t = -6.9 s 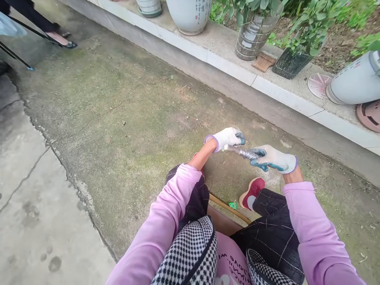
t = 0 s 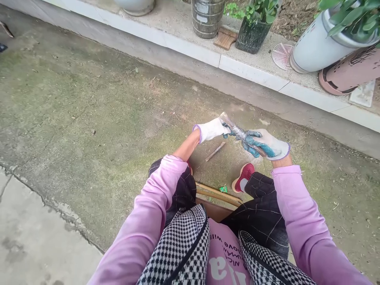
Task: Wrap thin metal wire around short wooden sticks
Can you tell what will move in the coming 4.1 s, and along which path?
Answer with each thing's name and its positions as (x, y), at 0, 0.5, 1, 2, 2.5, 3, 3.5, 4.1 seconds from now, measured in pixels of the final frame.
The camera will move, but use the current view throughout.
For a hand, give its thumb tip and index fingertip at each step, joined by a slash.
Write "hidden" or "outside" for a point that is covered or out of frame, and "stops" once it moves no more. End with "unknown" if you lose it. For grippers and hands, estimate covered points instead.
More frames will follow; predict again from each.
wire-wrapped wooden stick: (239, 133) (237, 142) (245, 121) (247, 123) (233, 149) (249, 120) (233, 147) (247, 128)
short thin wooden stick: hidden hidden (217, 152) (214, 149) hidden hidden hidden (216, 138)
right hand: (241, 140)/(242, 142) (239, 152)/(240, 152) (240, 130)/(247, 130) (243, 132)/(250, 133) (237, 157)/(240, 156) (245, 127)/(250, 128) (236, 154)/(237, 153) (245, 140)/(245, 138)

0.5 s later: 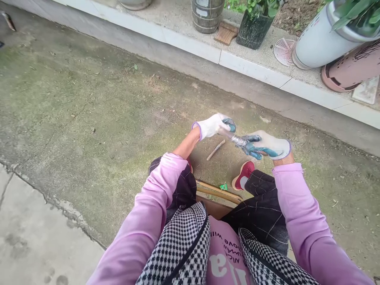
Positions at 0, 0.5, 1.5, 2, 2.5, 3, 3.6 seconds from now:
wire-wrapped wooden stick: (237, 140) (245, 119) (248, 120) (233, 147) (249, 117) (233, 145) (248, 125)
short thin wooden stick: hidden (217, 150) (214, 147) hidden hidden hidden (216, 136)
right hand: (240, 150)/(240, 150) (241, 127)/(248, 128) (244, 130)/(251, 130) (237, 155)/(240, 153) (245, 125)/(250, 126) (237, 152)/(238, 151) (246, 138)/(245, 136)

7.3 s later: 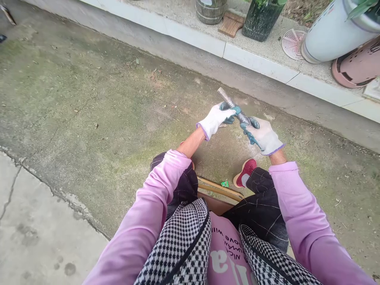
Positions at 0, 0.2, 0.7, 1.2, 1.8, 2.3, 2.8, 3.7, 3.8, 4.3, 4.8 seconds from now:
wire-wrapped wooden stick: (237, 111) (239, 107) (238, 106) (239, 104) (244, 105) (233, 141) (220, 141) (208, 151) (207, 151) (213, 165) (216, 153)
short thin wooden stick: (222, 125) hidden hidden hidden hidden hidden hidden (215, 156) (212, 159) (218, 168) (217, 166)
left hand: (242, 111)/(235, 108) (244, 111)/(239, 107) (242, 109)/(237, 106) (242, 109)/(237, 107) (243, 117)/(239, 116) (226, 127)/(226, 125) (228, 148)/(223, 144) (213, 155)/(209, 154) (213, 156)/(207, 154) (208, 177)/(211, 171) (216, 175)/(217, 165)
right hand: (236, 125)/(244, 129) (239, 123)/(244, 128) (239, 122)/(244, 126) (238, 121)/(242, 124) (250, 122)/(244, 130) (237, 147)/(242, 146) (218, 158)/(226, 159) (219, 170)/(218, 170) (223, 168)/(221, 168) (228, 155)/(224, 153) (223, 159)/(227, 160)

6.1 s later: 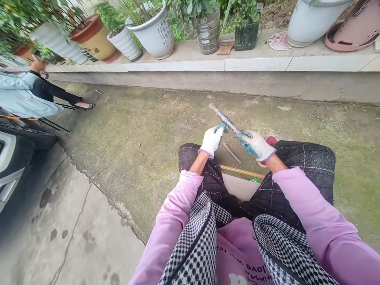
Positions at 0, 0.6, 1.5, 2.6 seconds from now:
wire-wrapped wooden stick: (229, 124) (224, 127) (227, 129) (244, 145)
left hand: (225, 124)/(225, 132) (231, 127)/(228, 131) (236, 134)/(235, 132) (235, 146)/(234, 147)
right hand: (232, 135)/(237, 139) (236, 142)/(238, 142) (234, 139)/(237, 145) (254, 150)/(257, 152)

